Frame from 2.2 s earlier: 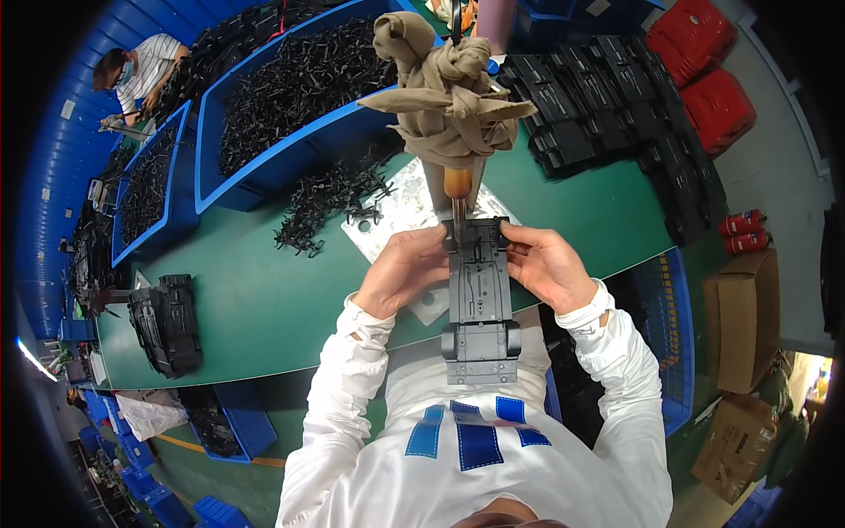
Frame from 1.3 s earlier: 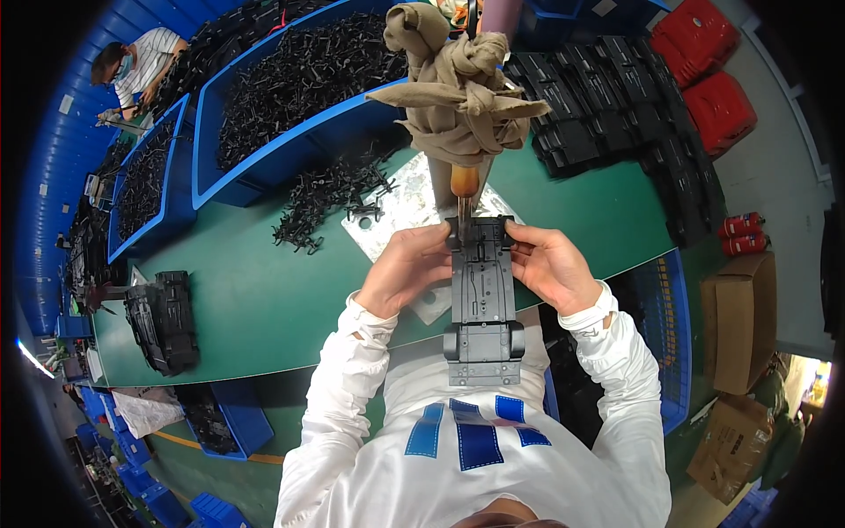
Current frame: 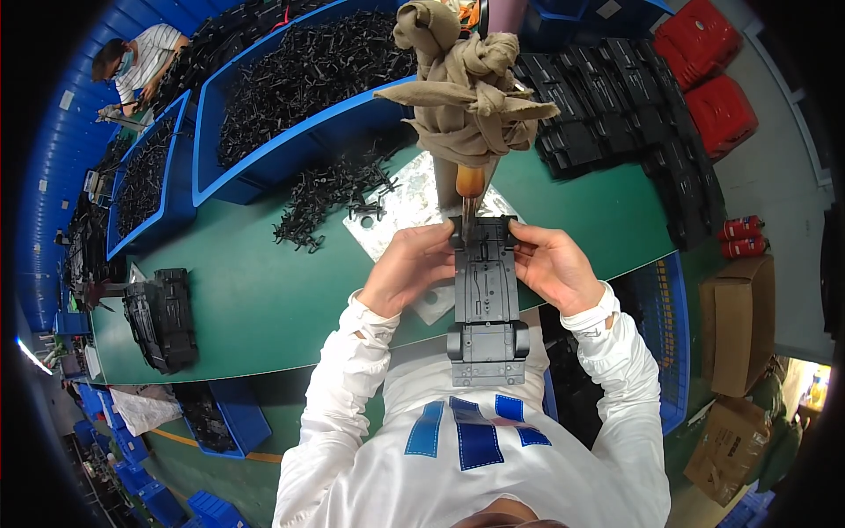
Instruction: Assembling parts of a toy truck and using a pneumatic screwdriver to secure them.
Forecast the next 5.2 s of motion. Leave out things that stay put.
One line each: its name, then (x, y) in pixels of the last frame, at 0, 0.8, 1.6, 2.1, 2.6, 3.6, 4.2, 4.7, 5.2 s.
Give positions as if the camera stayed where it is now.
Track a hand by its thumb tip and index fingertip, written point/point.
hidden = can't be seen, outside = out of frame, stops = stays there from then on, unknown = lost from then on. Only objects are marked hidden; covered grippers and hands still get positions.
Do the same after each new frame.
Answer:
black toy truck chassis: (486, 301) (486, 302) (486, 301) (486, 302) (487, 302) (483, 400) (498, 483) (450, 385) (219, 330)
right hand: (517, 225)/(502, 223) (517, 224)/(500, 222) (516, 225)/(500, 223) (517, 225)/(501, 223) (517, 225)/(500, 224) (534, 358)/(506, 326) (532, 507)/(520, 452) (518, 339)/(488, 290) (359, 373)/(333, 293)

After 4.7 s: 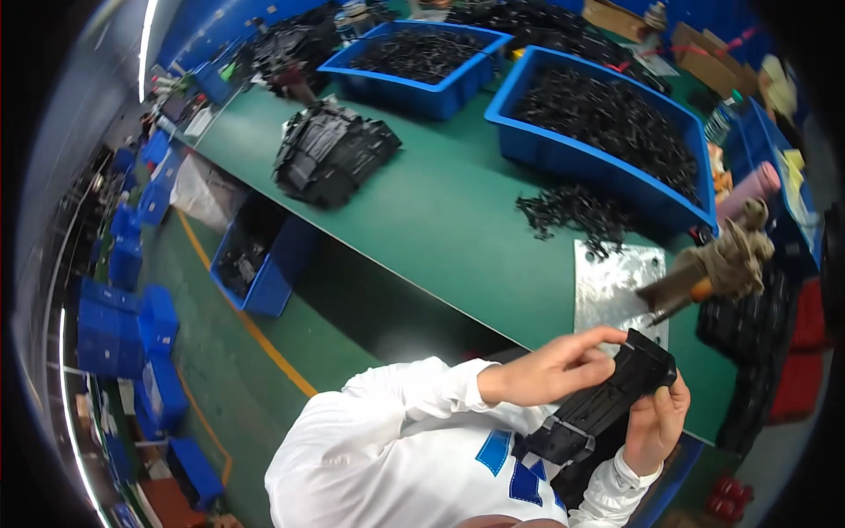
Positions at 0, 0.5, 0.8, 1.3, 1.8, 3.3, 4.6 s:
black toy truck chassis: (607, 396) (476, 217) (307, 106) (315, 115) (311, 134) stops
black toy truck chassis: hidden hidden hidden hidden (724, 293) (681, 413) (575, 417)
left hand: (607, 367)/(626, 334) (465, 258)/(479, 228) (321, 113)/(291, 108) (319, 121)/(296, 117) (414, 167)/(408, 143) (578, 218)/(576, 205) (580, 353)/(586, 343)
right hand: (665, 392)/(658, 354) (577, 340)/(584, 277) (552, 369)/(545, 343) (614, 395)/(613, 377) (713, 343)/(728, 334) (707, 414)/(686, 380) (583, 418)/(608, 376)

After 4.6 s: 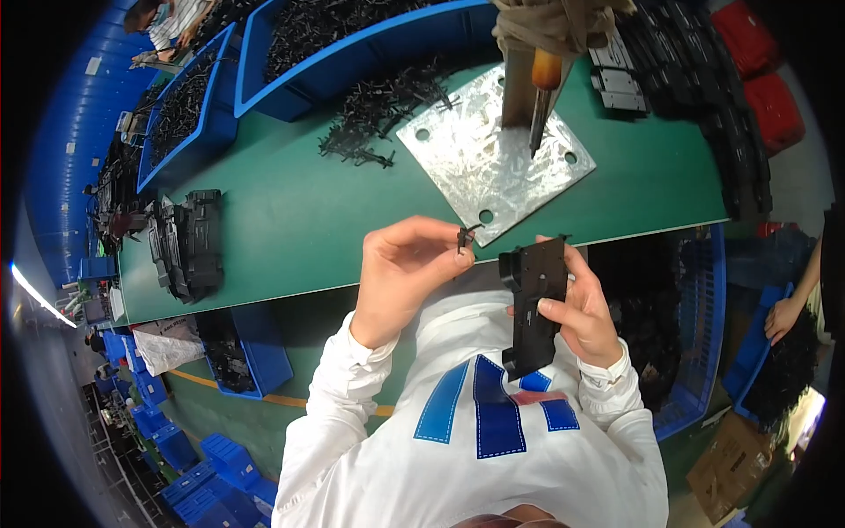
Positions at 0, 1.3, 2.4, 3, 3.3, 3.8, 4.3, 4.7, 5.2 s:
black toy truck chassis: (535, 306) (512, 289) (531, 306) (532, 308) (538, 310) (535, 309) (528, 316) stops
small black plastic part: (466, 238) (503, 281) hidden hidden hidden hidden hidden hidden hidden
left hand: (464, 254)/(463, 239) (486, 287)/(498, 277) (510, 313)/(514, 298) (515, 314)/(515, 298) (516, 322)/(522, 296) (507, 326)/(499, 299) (501, 333)/(492, 310) (505, 334)/(496, 308) (495, 323)/(491, 273)
right hand: (542, 304)/(545, 237) (514, 307)/(531, 251) (555, 282)/(552, 281) (551, 293)/(557, 283) (568, 292)/(563, 287) (546, 298)/(557, 283) (542, 306)/(550, 290) (543, 303)/(548, 287) (514, 331)/(537, 284)

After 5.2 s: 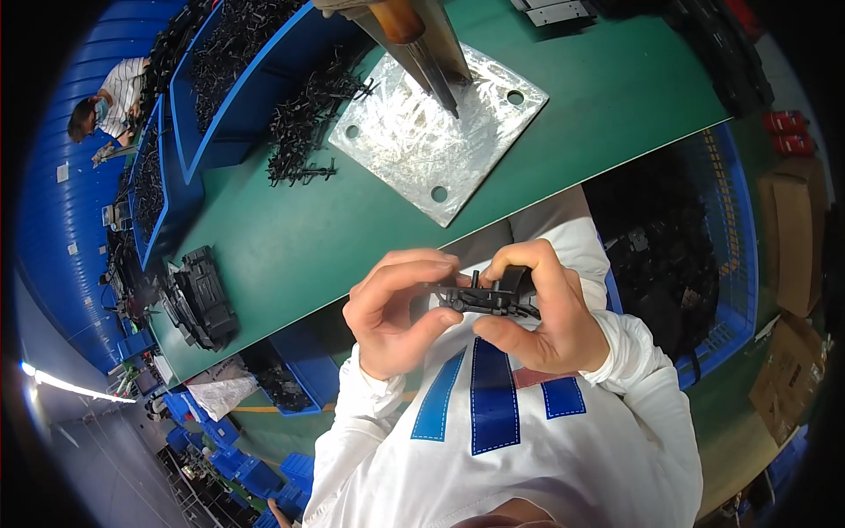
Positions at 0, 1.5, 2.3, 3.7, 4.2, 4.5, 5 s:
black toy truck chassis: (488, 298) (486, 303) (483, 293) (488, 268) (512, 275) (537, 247) (512, 224)
left hand: (463, 315)/(442, 264) (477, 324)/(445, 288) (469, 313)/(444, 275) (462, 287)/(448, 230) (479, 263)/(469, 203) (494, 219)/(481, 171) (463, 178)/(446, 150)
right hand: (475, 327)/(493, 265) (482, 308)/(497, 261) (501, 292)/(491, 249) (488, 291)/(461, 263) (507, 252)/(490, 195) (538, 180)/(497, 164) (522, 149)/(464, 156)

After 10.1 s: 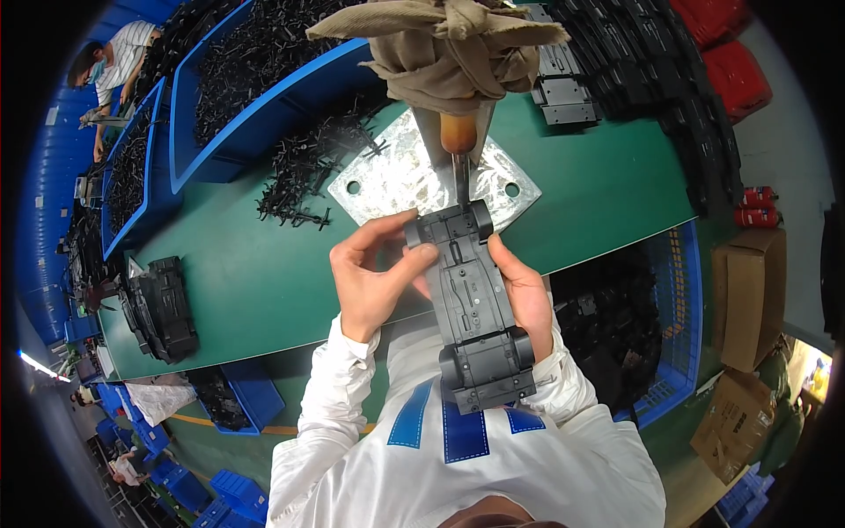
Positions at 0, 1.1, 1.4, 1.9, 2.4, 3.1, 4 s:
black toy truck chassis: (473, 304) (490, 300) (499, 299) stops
left hand: (431, 252)/(415, 218) (441, 255)/(434, 224) (449, 249)/(445, 214) (456, 247)/(448, 207) stops
right hand: (495, 233)/(443, 232) (511, 239)/(463, 232) (523, 235)/(472, 227) unknown

